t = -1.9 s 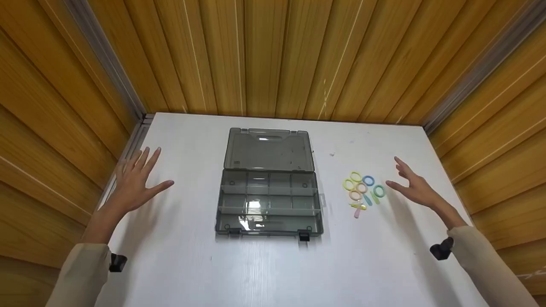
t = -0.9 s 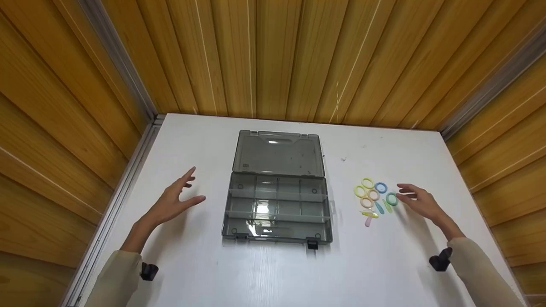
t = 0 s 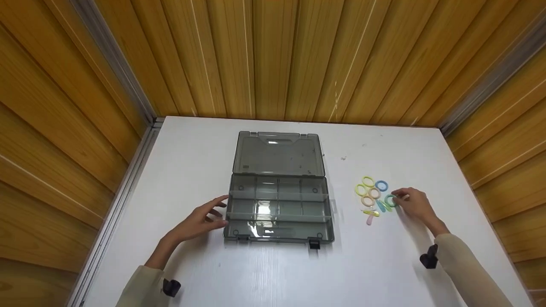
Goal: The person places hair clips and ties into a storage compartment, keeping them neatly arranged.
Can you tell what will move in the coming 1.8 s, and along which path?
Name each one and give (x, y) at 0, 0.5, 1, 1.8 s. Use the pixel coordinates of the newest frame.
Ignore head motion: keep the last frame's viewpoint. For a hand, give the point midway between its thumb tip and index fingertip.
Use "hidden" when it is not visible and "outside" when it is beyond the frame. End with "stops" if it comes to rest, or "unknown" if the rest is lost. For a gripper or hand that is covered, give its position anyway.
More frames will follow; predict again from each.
green hair tie: (391, 200) (391, 202) (394, 197) (356, 189)
right hand: (399, 200) (402, 200) (404, 195) (366, 188)

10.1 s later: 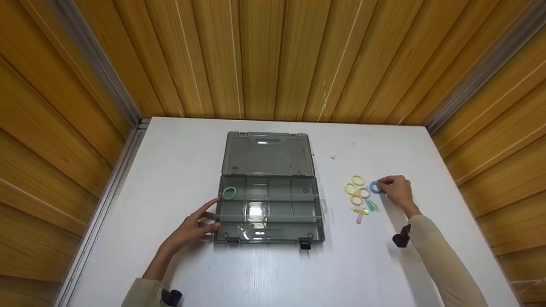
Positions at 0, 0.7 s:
blue hair tie: (375, 187) (363, 179)
right hand: (384, 186) (373, 178)

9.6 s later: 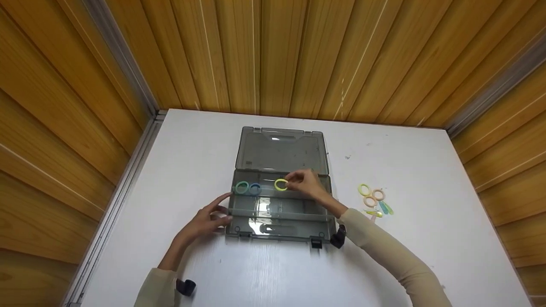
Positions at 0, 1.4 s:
yellow hair tie: (281, 184) (268, 190)

